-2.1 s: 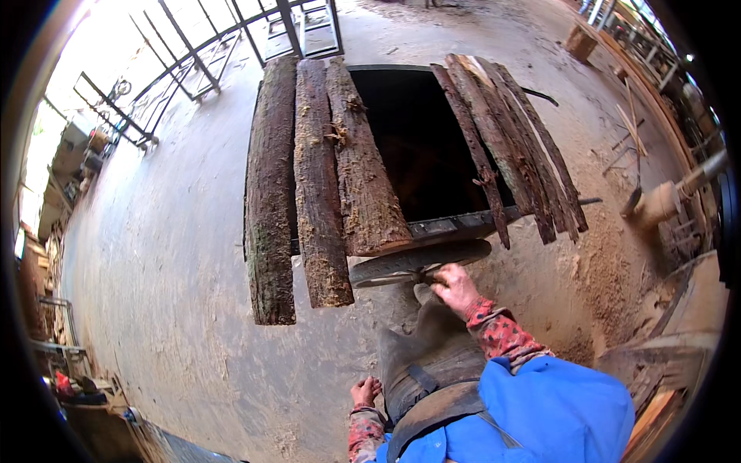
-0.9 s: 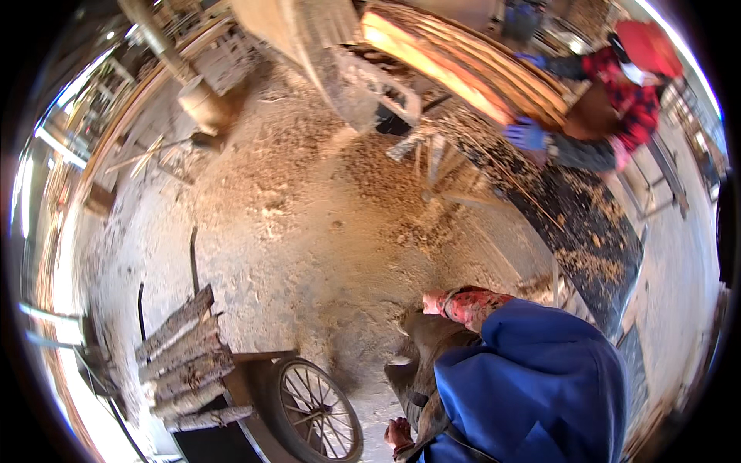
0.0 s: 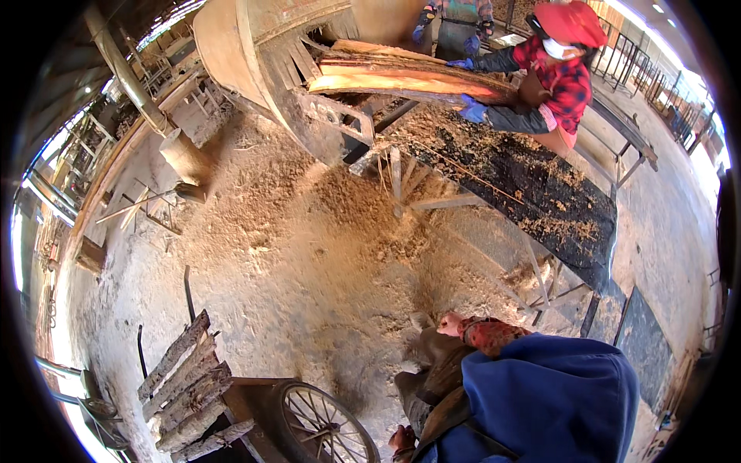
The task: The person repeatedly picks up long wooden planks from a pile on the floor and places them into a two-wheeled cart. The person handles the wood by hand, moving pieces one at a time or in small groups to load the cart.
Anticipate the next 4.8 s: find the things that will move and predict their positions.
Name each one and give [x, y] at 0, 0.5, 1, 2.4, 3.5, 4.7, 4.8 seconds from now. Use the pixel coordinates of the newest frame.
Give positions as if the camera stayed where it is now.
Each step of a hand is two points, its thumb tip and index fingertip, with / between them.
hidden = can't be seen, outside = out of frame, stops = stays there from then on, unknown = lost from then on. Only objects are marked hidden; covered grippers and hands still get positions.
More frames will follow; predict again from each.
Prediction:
left hand: [405, 426]/[405, 432] [397, 408]/[399, 412] [412, 390]/[413, 395] [411, 395]/[416, 398] [422, 395]/[426, 396] [409, 395]/[414, 399] [409, 396]/[414, 398]
right hand: [437, 330]/[445, 329] [451, 329]/[455, 327] [468, 315]/[471, 312] [472, 314]/[476, 316] [473, 306]/[476, 307] stops

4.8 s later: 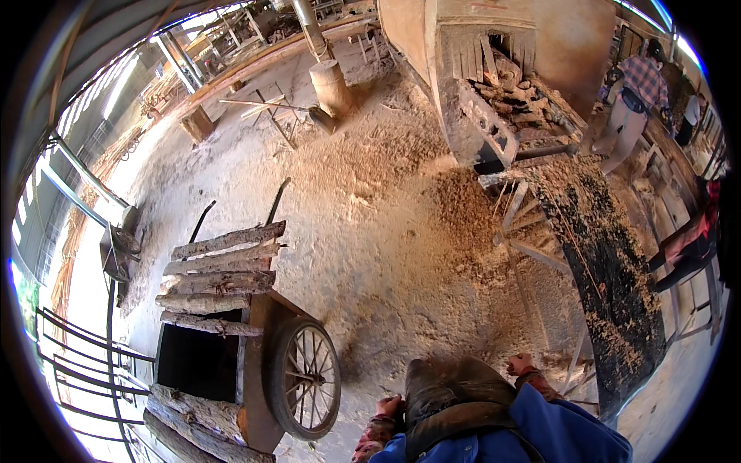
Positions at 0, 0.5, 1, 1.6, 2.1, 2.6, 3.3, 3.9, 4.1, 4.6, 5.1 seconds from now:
left hand: [402, 396]/[403, 401] [407, 395]/[409, 400] [421, 389]/[424, 395] [416, 388]/[419, 393] [403, 392]/[406, 397] [403, 393]/[405, 397] [406, 391]/[410, 395] [401, 396]/[402, 401] [398, 396]/[401, 401] [406, 400]/[408, 405] [392, 401]/[395, 405]
right hand: [510, 358]/[511, 361] [515, 357]/[515, 360] [524, 353]/[525, 358] [517, 357]/[516, 360] [507, 363]/[507, 367] [505, 363]/[505, 366] [508, 355]/[508, 358] [501, 368]/[502, 368] [500, 368]/[500, 368] [501, 364]/[503, 368] [493, 364]/[494, 366]

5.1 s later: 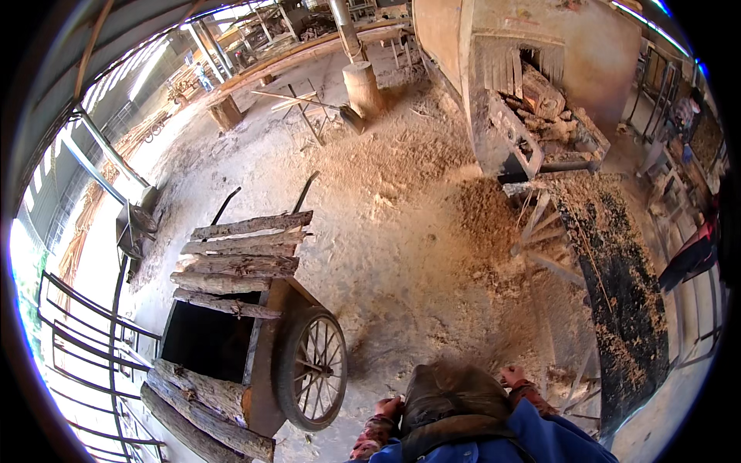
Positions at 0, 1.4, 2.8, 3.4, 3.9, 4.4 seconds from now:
right hand: [502, 369]/[503, 372] [497, 369]/[508, 364] [488, 375]/[494, 378] [490, 367]/[495, 367] [491, 370]/[494, 371] [485, 377]/[489, 378]

